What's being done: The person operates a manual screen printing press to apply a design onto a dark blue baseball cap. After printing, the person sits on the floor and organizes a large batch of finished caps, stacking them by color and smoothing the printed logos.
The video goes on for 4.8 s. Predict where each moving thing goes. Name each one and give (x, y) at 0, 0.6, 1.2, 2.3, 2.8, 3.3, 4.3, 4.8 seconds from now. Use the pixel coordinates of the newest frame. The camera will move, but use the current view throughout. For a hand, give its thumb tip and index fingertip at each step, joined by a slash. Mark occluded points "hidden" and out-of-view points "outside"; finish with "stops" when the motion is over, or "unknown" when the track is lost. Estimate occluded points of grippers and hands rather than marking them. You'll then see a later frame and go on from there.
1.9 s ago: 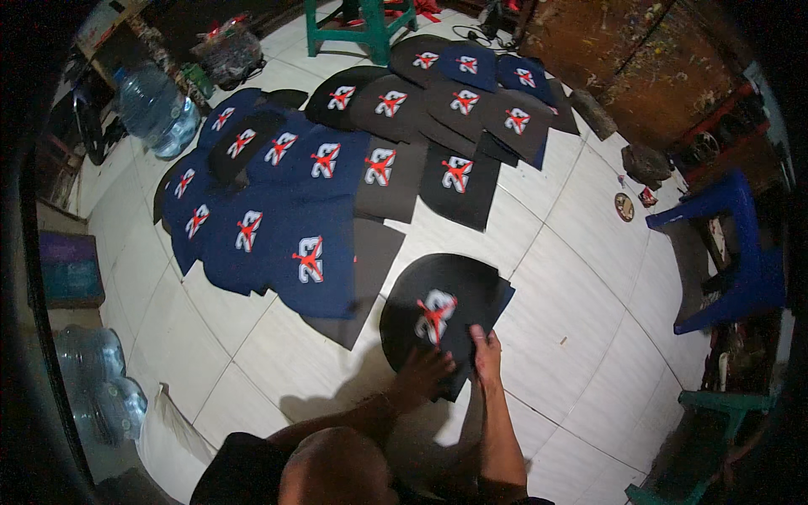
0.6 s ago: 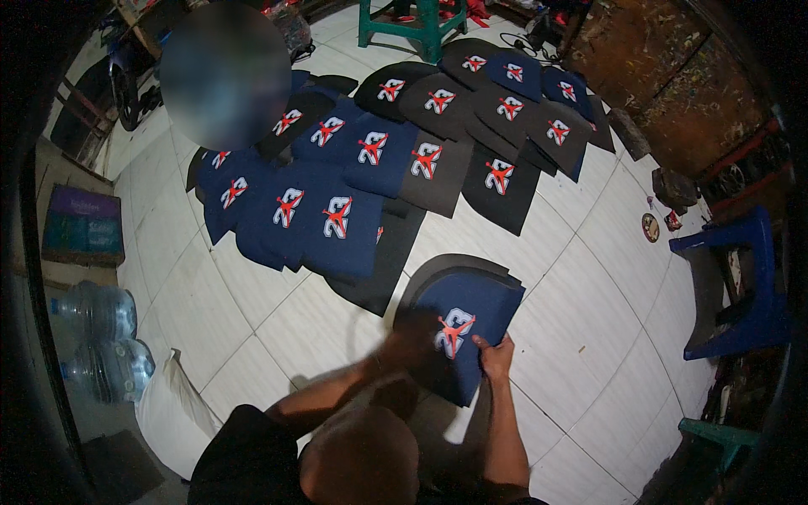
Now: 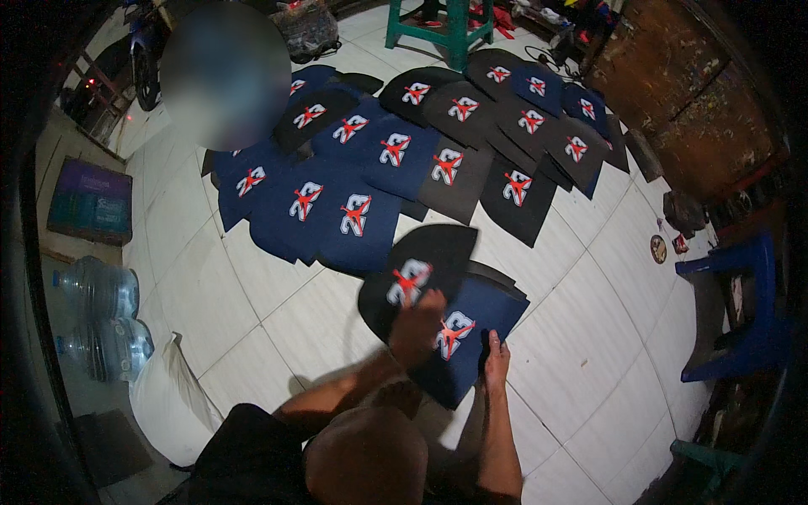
stack of printed cap panels: (460, 335) (433, 314) (420, 306) (382, 297) (382, 294) (384, 298) (452, 310) (464, 308)
black cap panel with 23 logo: (410, 280) (430, 314) hidden hidden hidden hidden hidden hidden
navy cap panel with 23 logo: (355, 216) (353, 227) (412, 304) hidden hidden hidden hidden hidden
black cap panel with 23 logo: hidden hidden (342, 218) (380, 301) hidden hidden hidden hidden
navy cap panel with 23 logo: (304, 202) (304, 202) (304, 202) (296, 208) (375, 290) hidden hidden hidden
navy cap panel with 23 logo: hidden hidden hidden hidden (276, 209) (345, 261) hidden hidden
black cap panel with 23 logo: hidden hidden hidden hidden hidden (291, 187) (502, 258) (466, 305)
left hand: (432, 318)/(431, 303) (378, 261)/(372, 243) (363, 266)/(357, 243) (326, 236)/(322, 235) (323, 257)/(311, 239) (370, 302)/(367, 286) (487, 310)/(492, 295) (449, 209)/(445, 194)
right hand: (479, 332)/(479, 329) (458, 323)/(467, 314) (442, 316)/(453, 304) (406, 302)/(416, 292) (401, 303)/(413, 291) (399, 297)/(406, 289) (516, 319)/(499, 317) (484, 321)/(490, 314)

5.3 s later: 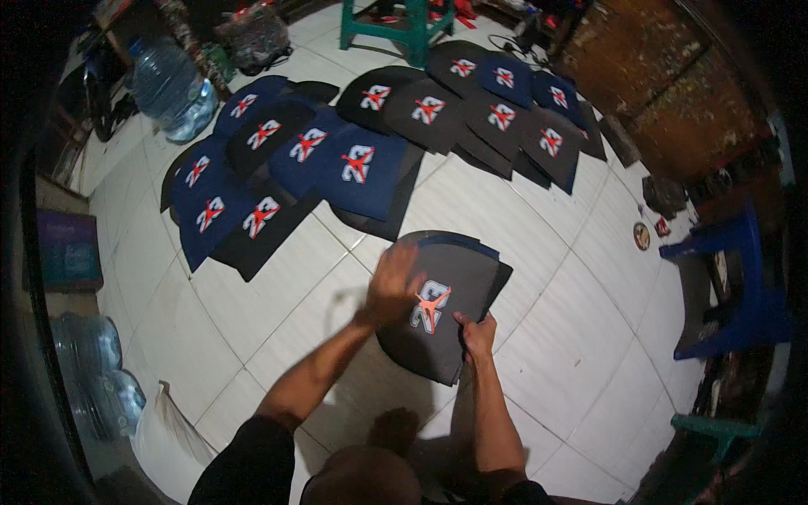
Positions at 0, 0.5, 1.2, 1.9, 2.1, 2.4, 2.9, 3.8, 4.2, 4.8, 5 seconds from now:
stack of printed cap panels: (436, 303) (434, 304) (427, 285) (407, 304) (366, 300) (362, 293) (382, 272) (385, 266) (400, 276) (365, 250) (345, 240)
gray cap panel with 23 logo: (431, 306) (433, 304) (404, 249) hidden hidden hidden hidden hidden hidden hidden hidden
navy cap panel with 23 logo: (357, 164) (362, 168) (433, 296) (400, 309) (358, 305) (348, 295) hidden hidden hidden hidden hidden
black cap panel with 23 logo: (261, 217) (261, 217) (261, 217) (262, 216) (261, 224) (301, 258) (380, 266) hidden hidden hidden hidden
navy cap panel with 23 logo: (307, 145) (307, 145) (307, 145) (307, 145) (307, 145) (307, 145) (306, 145) (381, 267) (397, 274) (361, 249) (339, 238)
left hand: (423, 277)/(414, 247) (393, 206)/(387, 197) (428, 323)/(419, 289) (290, 250)/(273, 227) (281, 250)/(270, 243) (327, 279)/(320, 281) (323, 191)/(306, 167) (347, 226)/(341, 208) (335, 199)/(334, 189) (235, 119)/(218, 90) (263, 172)/(252, 149)
right hand: (458, 315)/(466, 303) (457, 314)/(464, 305) (452, 308)/(464, 297) (427, 307)/(437, 293) (391, 304)/(401, 290) (378, 283)/(385, 276) (403, 276)/(413, 262) (400, 275)/(409, 260) (421, 280)/(430, 269) (378, 255)/(393, 245) (365, 247)/(376, 233)

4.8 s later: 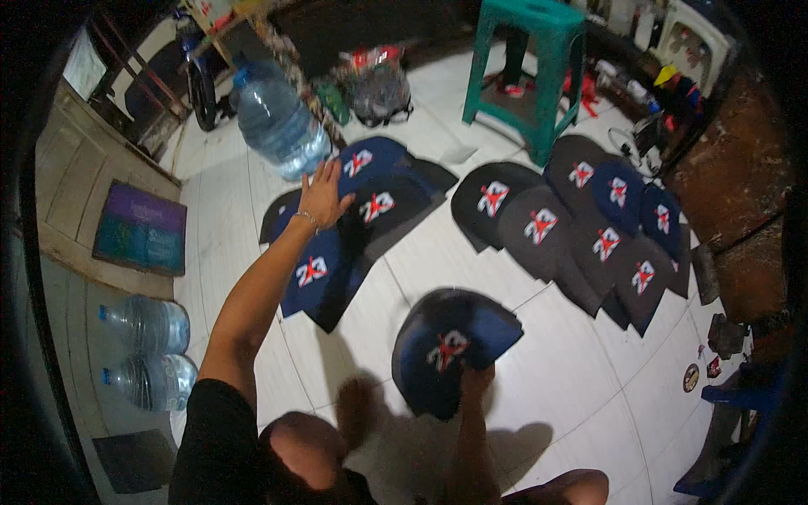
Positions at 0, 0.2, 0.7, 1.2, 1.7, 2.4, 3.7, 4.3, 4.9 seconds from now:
stack of printed cap panels: (449, 348) (434, 338) (430, 319) (428, 317) (421, 316) (414, 321) (417, 319) (411, 315) (395, 319)
navy cap panel with 23 logo: (447, 350) (430, 338) (428, 316) hidden hidden hidden hidden hidden hidden
black cap panel with 23 logo: (376, 207) (376, 207) (381, 212) (411, 332) (403, 331) (395, 338) hidden hidden hidden
navy cap panel with 23 logo: (311, 270) (311, 270) (311, 270) (311, 270) (314, 281) (321, 269) (414, 313) (410, 305) (389, 307)
left hand: (351, 205)/(334, 166) (371, 251)/(363, 222) (394, 233)/(389, 232) (370, 299)/(365, 275) (354, 291)/(339, 268) (359, 296)/(341, 269) (384, 307)/(375, 289) (376, 298)/(374, 288) (381, 307)/(392, 267)
right hand: (460, 357)/(475, 350) (451, 350)/(464, 339) (444, 332)/(458, 327) (450, 332)/(461, 327) (443, 333)/(454, 328) (433, 337)/(449, 330) (424, 334)/(440, 328) (422, 331)/(437, 319) (416, 325)/(420, 298)

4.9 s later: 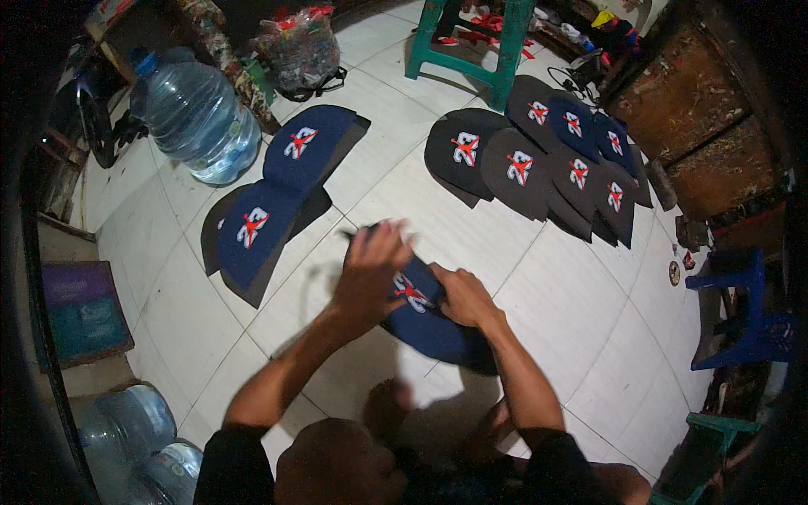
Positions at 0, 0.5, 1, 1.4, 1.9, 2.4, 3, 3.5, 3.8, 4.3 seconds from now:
stack of printed cap panels: (419, 303) (398, 272) (403, 257) (404, 262) (393, 274) (392, 255) (414, 320) (390, 283) (397, 292) (392, 293)
navy cap panel with 23 logo: (412, 293) hidden hidden hidden (373, 257) hidden hidden hidden hidden hidden
left hand: (398, 296)/(403, 244) (369, 263)/(371, 255) (370, 253)/(367, 236) (364, 260)/(359, 239) (382, 215)/(386, 188) (432, 255)/(432, 259) (397, 331)/(404, 327) (356, 291)/(365, 285) (373, 322)/(379, 315) (366, 319)/(376, 313)
right hand: (440, 301)/(433, 269) (442, 277)/(439, 261) (452, 264)/(449, 248) (459, 255)/(455, 239) (434, 288)/(430, 274) (435, 299)/(433, 287) (444, 313)/(449, 307) (429, 299)/(430, 269) (429, 310)/(429, 305) (429, 318)/(427, 310)

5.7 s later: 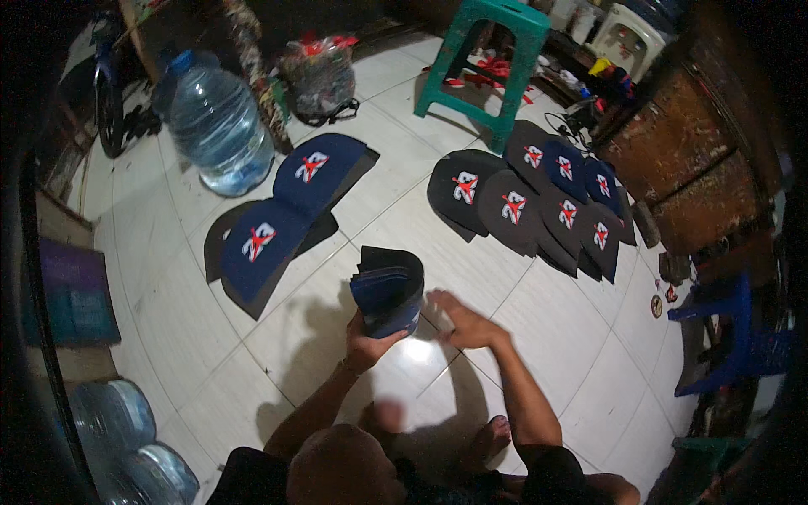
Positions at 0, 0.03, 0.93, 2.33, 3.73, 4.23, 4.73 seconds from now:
stack of printed cap panels: (389, 290) (390, 294) (429, 328) (354, 267) (327, 264) stops
navy cap panel with 23 logo: hidden hidden hidden (356, 257) (377, 284) stops
navy cap panels with 23 logo: (311, 167) (311, 167) (311, 167) (311, 167) (323, 167) (382, 201) (384, 222)
navy and dark cap panels with 23 logo: (258, 241) (258, 241) (258, 241) (258, 241) (266, 234) (264, 238) (265, 259)
left hand: (405, 333)/(387, 301) (405, 336)/(388, 305) (389, 333)/(385, 298) (335, 301)/(337, 281) (280, 268)/(261, 243) (273, 259)/(257, 234) (262, 246)/(244, 225)
right hand: (431, 328)/(432, 287) (439, 319)/(442, 276) (455, 304)/(451, 297) (421, 275)/(422, 266) (332, 182)/(335, 184) (417, 213)/(414, 214) (422, 243)/(420, 242)

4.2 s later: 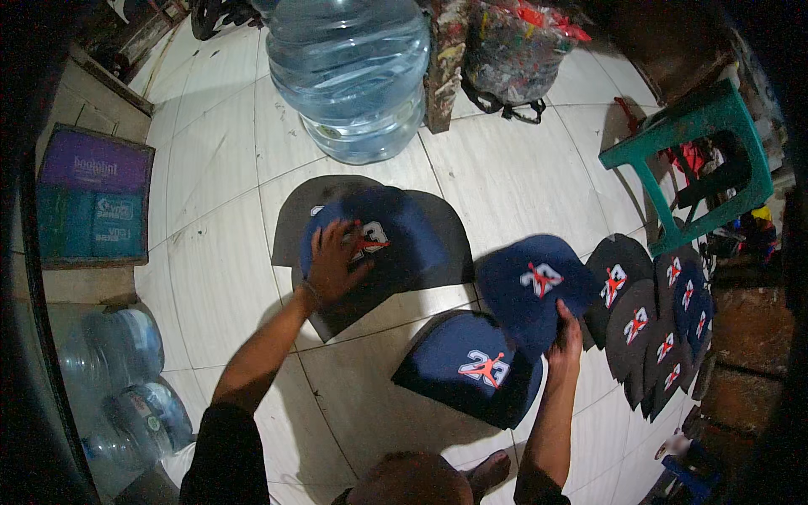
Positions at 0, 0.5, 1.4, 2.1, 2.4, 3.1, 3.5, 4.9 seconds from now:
navy cap panels with 23 logo: (540, 280) (567, 342) (577, 356) (383, 286) (371, 287) (295, 325) (316, 402) (285, 416)
navy and dark cap panels with 23 logo: (366, 240) (364, 265) (368, 274) (345, 314) hidden hidden hidden hidden
left hand: (367, 262)/(356, 221) (356, 238)/(341, 198) (348, 241)/(340, 219) (329, 262)/(339, 266) (341, 291)/(342, 273) (272, 329)/(277, 314) (298, 365)/(274, 333) (277, 368)/(256, 351)
right hand: (560, 298)/(553, 290) (554, 351)/(549, 341) (544, 350)/(545, 338) (393, 303)/(399, 290) (388, 300)/(399, 289) (347, 321)/(351, 305) (320, 340)/(323, 330) (349, 388)/(354, 375)

